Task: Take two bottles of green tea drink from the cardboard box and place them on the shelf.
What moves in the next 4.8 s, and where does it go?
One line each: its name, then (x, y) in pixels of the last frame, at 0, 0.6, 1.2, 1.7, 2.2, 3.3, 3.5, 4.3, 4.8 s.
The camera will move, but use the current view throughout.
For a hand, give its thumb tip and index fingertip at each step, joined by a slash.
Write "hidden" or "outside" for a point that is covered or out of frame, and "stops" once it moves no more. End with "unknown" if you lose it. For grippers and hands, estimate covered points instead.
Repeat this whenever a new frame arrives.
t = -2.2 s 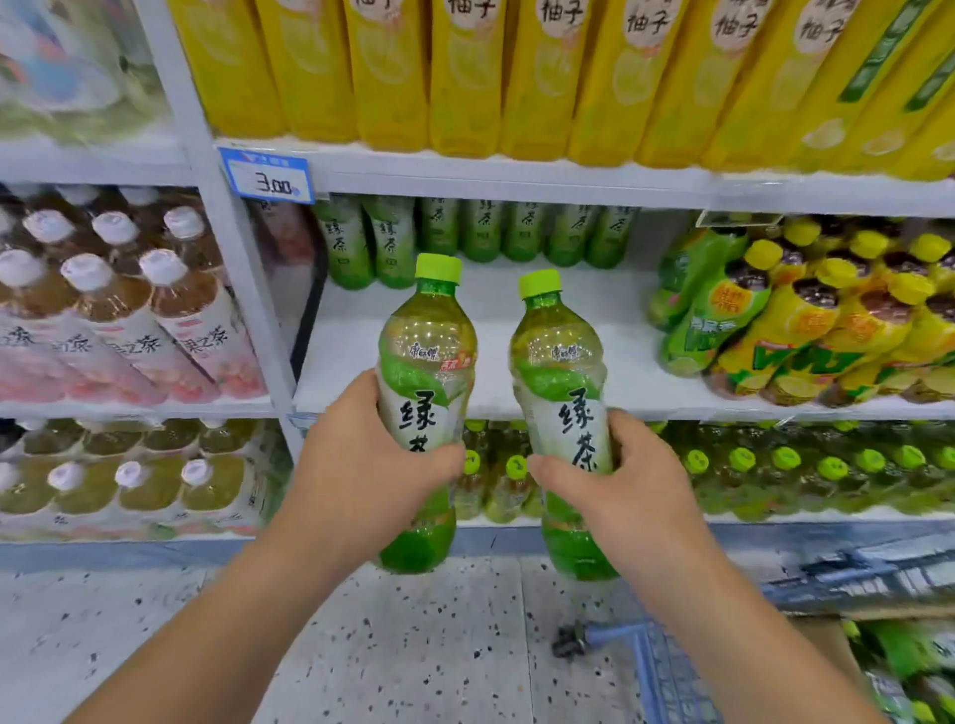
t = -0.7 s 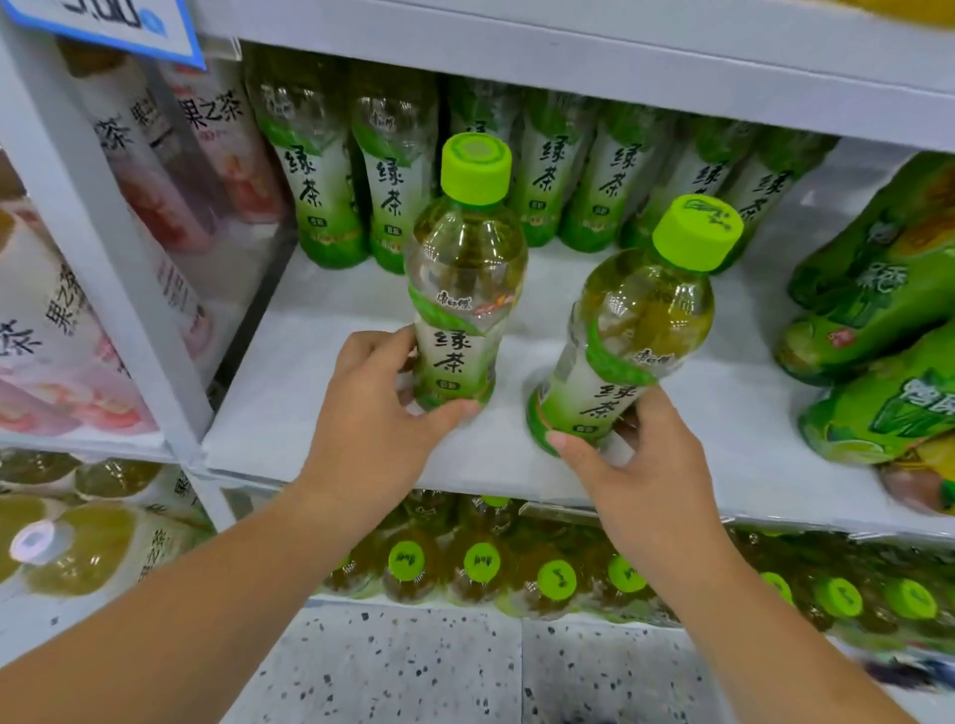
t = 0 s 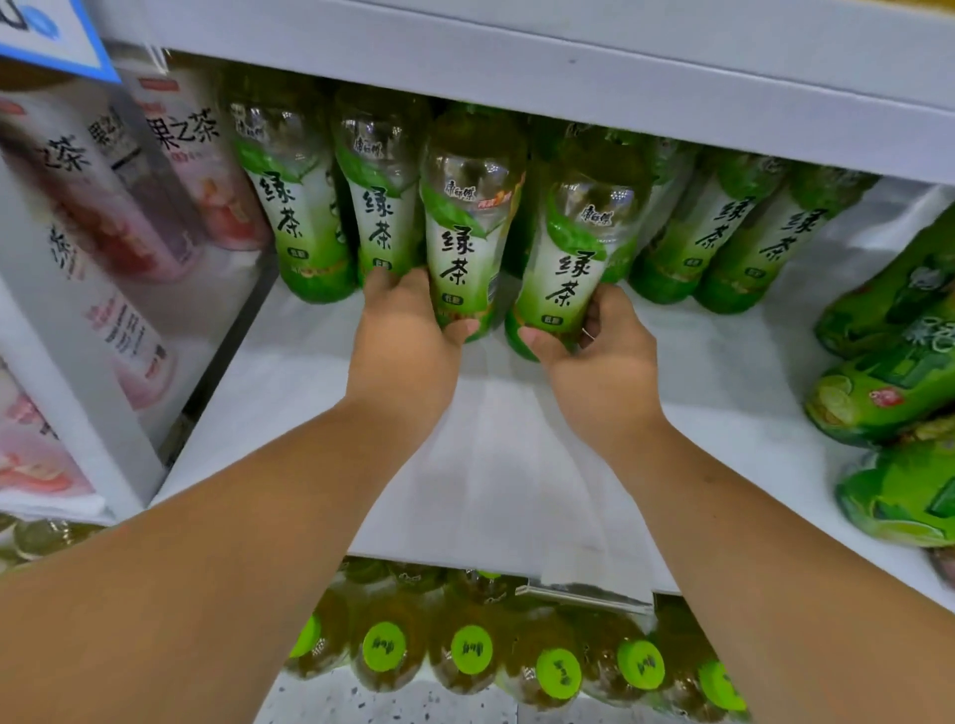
green tea bottle: (470, 224) (477, 209) (479, 206) (476, 222) (476, 253) stops
green tea bottle: (579, 246) (566, 228) (564, 226) (563, 241) (556, 268) stops
left hand: (465, 318)/(439, 285) (484, 301)/(439, 285) (482, 292)/(440, 270) (458, 279)/(436, 297) (447, 379)/(444, 387) unknown
right hand: (525, 331)/(562, 295) (521, 309)/(553, 278) (520, 303)/(544, 272) (531, 298)/(544, 276) (559, 404)/(562, 381) unknown

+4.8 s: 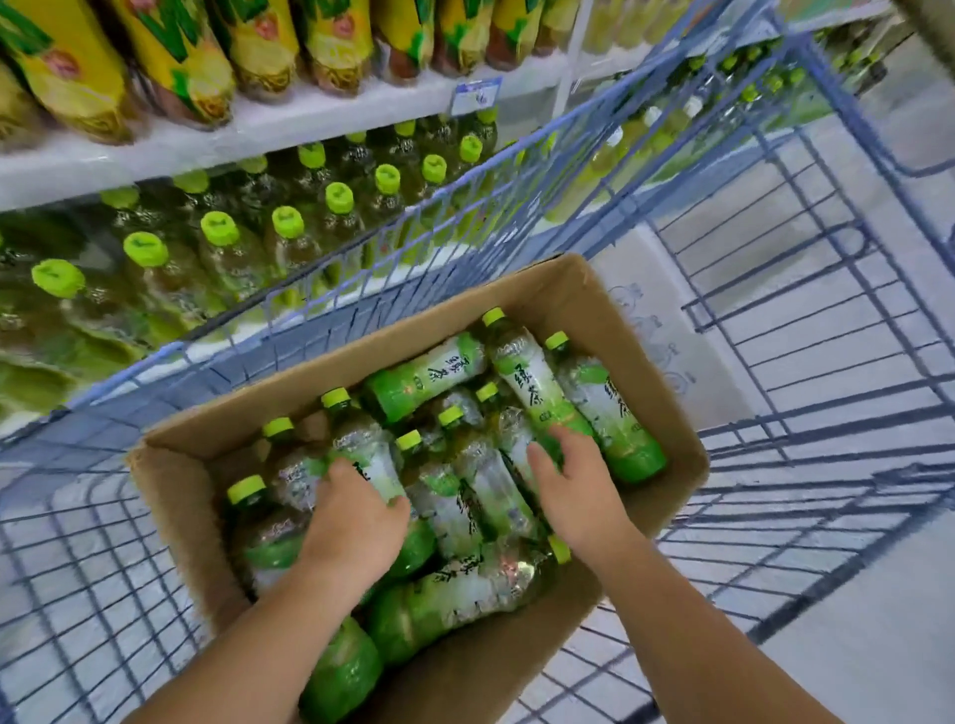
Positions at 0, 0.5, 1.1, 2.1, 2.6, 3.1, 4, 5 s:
green tea bottle: (369, 463) (370, 464) (378, 478) (371, 460) (91, 541) hidden hidden outside
green tea bottle: (533, 381) (526, 373) (532, 399) (475, 455) (394, 594) hidden hidden outside
left hand: (399, 492)/(352, 468) (423, 496)/(326, 443) (415, 509)/(339, 449) (390, 490)/(360, 453) (149, 623)/(97, 513) unknown
right hand: (532, 442)/(550, 421) (526, 413)/(571, 384) (513, 437)/(567, 407) (446, 490)/(465, 466) (324, 681)/(386, 608) unknown

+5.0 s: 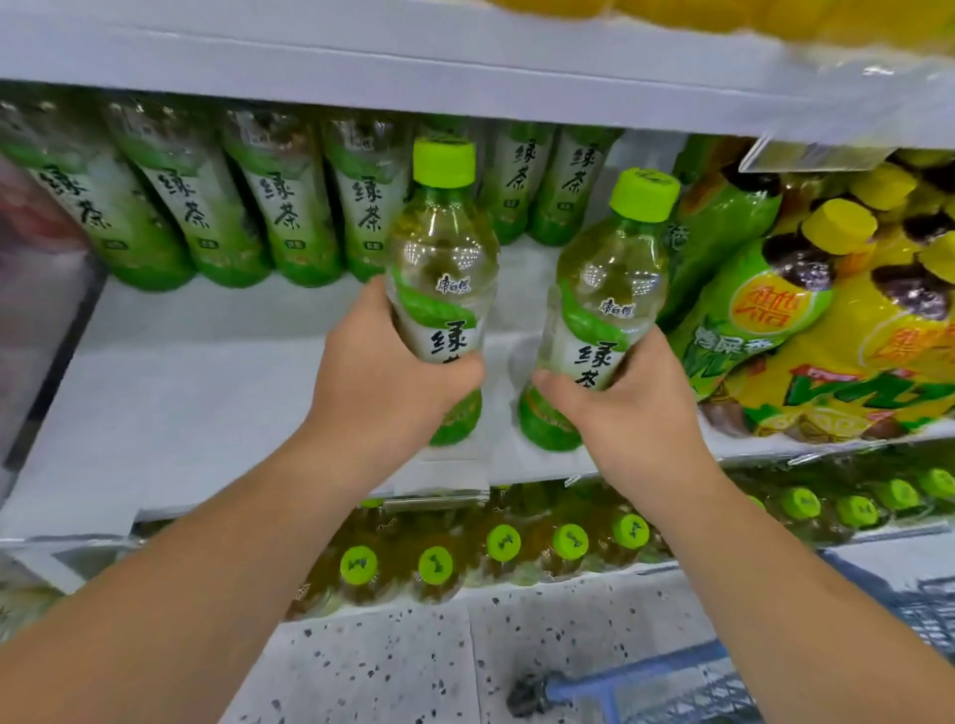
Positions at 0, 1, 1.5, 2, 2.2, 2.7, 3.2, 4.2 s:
green tea bottle: (442, 291) (462, 255) (465, 209) (458, 201) (457, 199) (457, 199) (454, 221) (454, 221)
green tea bottle: (600, 313) (589, 288) (551, 216) (536, 206) (534, 204) (531, 205) (527, 226) (527, 226)
left hand: (485, 357)/(446, 302) (470, 361)/(430, 325) (473, 298)/(433, 280) (463, 273)/(422, 257) (462, 276)/(421, 256) (460, 268)/(426, 250) (441, 262)/(427, 277) outside/(291, 634)
right hand: (530, 374)/(571, 322) (521, 392)/(563, 358) (509, 303)/(536, 266) (499, 284)/(519, 246) (500, 278)/(524, 245) (503, 276)/(530, 247) (509, 271)/(520, 281) outside/(654, 671)

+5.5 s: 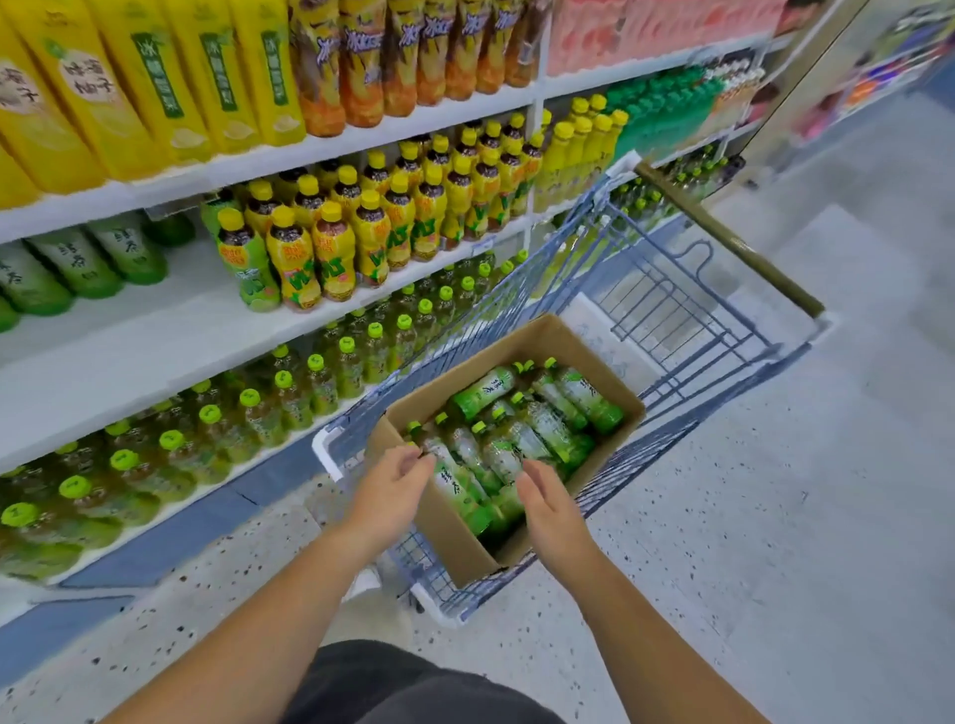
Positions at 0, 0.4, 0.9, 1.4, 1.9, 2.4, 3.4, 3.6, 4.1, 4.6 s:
green tea bottle: (500, 454) (500, 454) (500, 454) (501, 448) (496, 423) (471, 440) (384, 409) (329, 410) (111, 370) (63, 323)
green tea bottle: (507, 505) (507, 505) (507, 505) (526, 474) (531, 456) (523, 447) (463, 402) (414, 389) (191, 336) (152, 302)
left hand: (434, 447)/(428, 443) (496, 428)/(481, 431) (493, 435)/(476, 453) (519, 442)/(475, 444) (511, 419)/(484, 405) (481, 429)/(472, 420) (401, 404)/(376, 381) (345, 401)/(313, 374) (145, 373)/(103, 340) (107, 332)/(54, 290)
right hand: (523, 471)/(522, 454) (551, 454)/(556, 452) (539, 464)/(545, 486) (510, 473)/(543, 480) (519, 450)/(539, 449) (512, 434)/(523, 438) (441, 401)/(459, 379) (390, 395)/(403, 365) (186, 351)/(192, 315) (146, 315)/(168, 282)

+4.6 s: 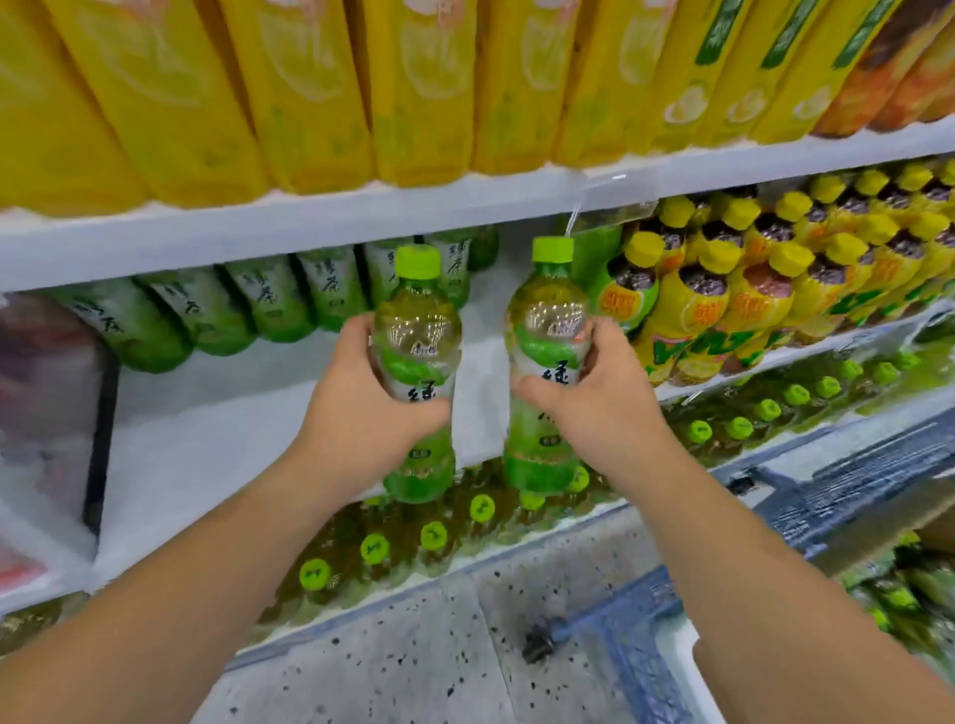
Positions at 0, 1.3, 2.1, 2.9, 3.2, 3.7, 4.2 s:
green tea bottle: (416, 373) (409, 314) (407, 313) (406, 310) (408, 312) (197, 356) (89, 344)
green tea bottle: (546, 366) (519, 275) (507, 246) (501, 253) stops
left hand: (457, 395)/(408, 316) (431, 383)/(408, 355) (424, 389)/(403, 359) (427, 385)/(398, 348) (423, 383)/(400, 346) (258, 423)/(234, 397) (166, 409)/(132, 397)
right hand: (508, 377)/(545, 329) (495, 333)/(518, 322) (487, 292)/(509, 274) (494, 285)/(515, 271) (436, 355)/(426, 313) (229, 412)/(212, 383) (120, 391)/(128, 364)

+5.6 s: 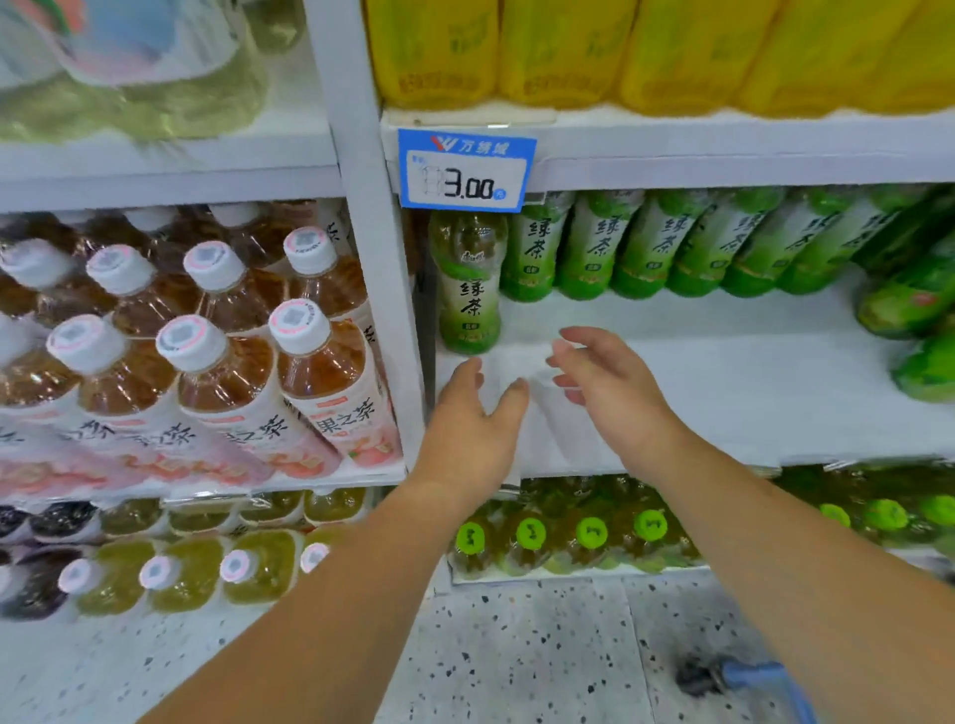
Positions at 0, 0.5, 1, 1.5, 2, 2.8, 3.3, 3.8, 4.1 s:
left hand: (521, 379)/(491, 358) (755, 643)/(720, 604) unknown
right hand: (560, 347)/(561, 335) outside/(926, 627) unknown

